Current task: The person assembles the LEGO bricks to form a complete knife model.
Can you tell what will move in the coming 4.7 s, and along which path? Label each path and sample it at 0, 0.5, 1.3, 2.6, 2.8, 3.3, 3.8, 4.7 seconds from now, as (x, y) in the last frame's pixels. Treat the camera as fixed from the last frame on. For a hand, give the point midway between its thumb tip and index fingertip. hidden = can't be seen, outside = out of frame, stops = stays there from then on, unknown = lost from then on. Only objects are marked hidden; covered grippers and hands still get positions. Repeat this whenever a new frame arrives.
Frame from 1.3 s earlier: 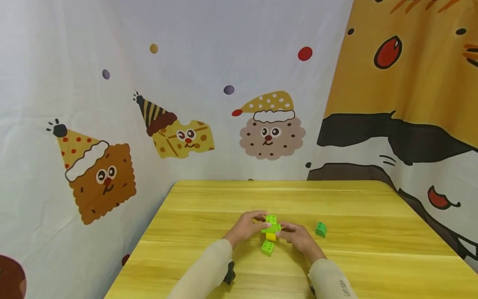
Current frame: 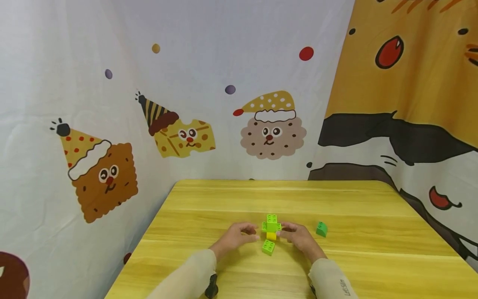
lime green square brick: (268, 247) (268, 247) (271, 248) (269, 248) (268, 245) (265, 222) (265, 210) (271, 212)
left hand: (260, 234) (267, 246) (271, 250) (269, 250) (268, 247) (266, 225) (267, 211) (272, 212)

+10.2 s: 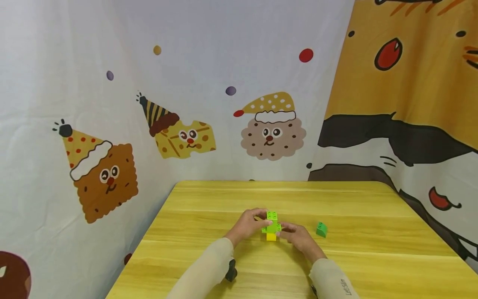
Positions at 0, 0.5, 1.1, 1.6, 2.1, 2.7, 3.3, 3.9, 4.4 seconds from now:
left hand: (273, 219) (273, 220) (265, 228) stops
right hand: (279, 229) (278, 230) (278, 230) (279, 229) (289, 218) (329, 221) (325, 227) (325, 229) (319, 224)

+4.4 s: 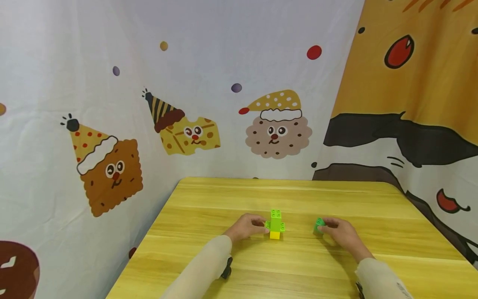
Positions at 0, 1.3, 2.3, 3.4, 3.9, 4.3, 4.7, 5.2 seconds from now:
dark green sloped brick: (319, 224) (283, 204) (276, 208) stops
right hand: (323, 224) (285, 204) (277, 209) stops

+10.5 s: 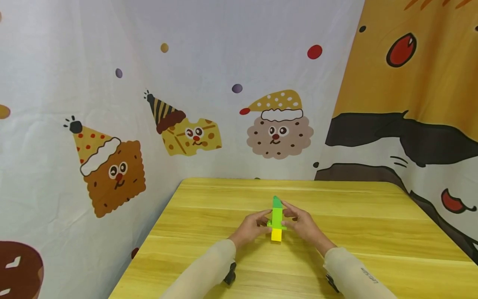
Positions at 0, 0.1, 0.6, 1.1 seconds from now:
dark green sloped brick: (277, 203) (277, 203) (277, 206) (275, 212)
left hand: (274, 220) (274, 221) (275, 226) (275, 230)
right hand: (283, 211) (283, 212) (283, 216) (281, 222)

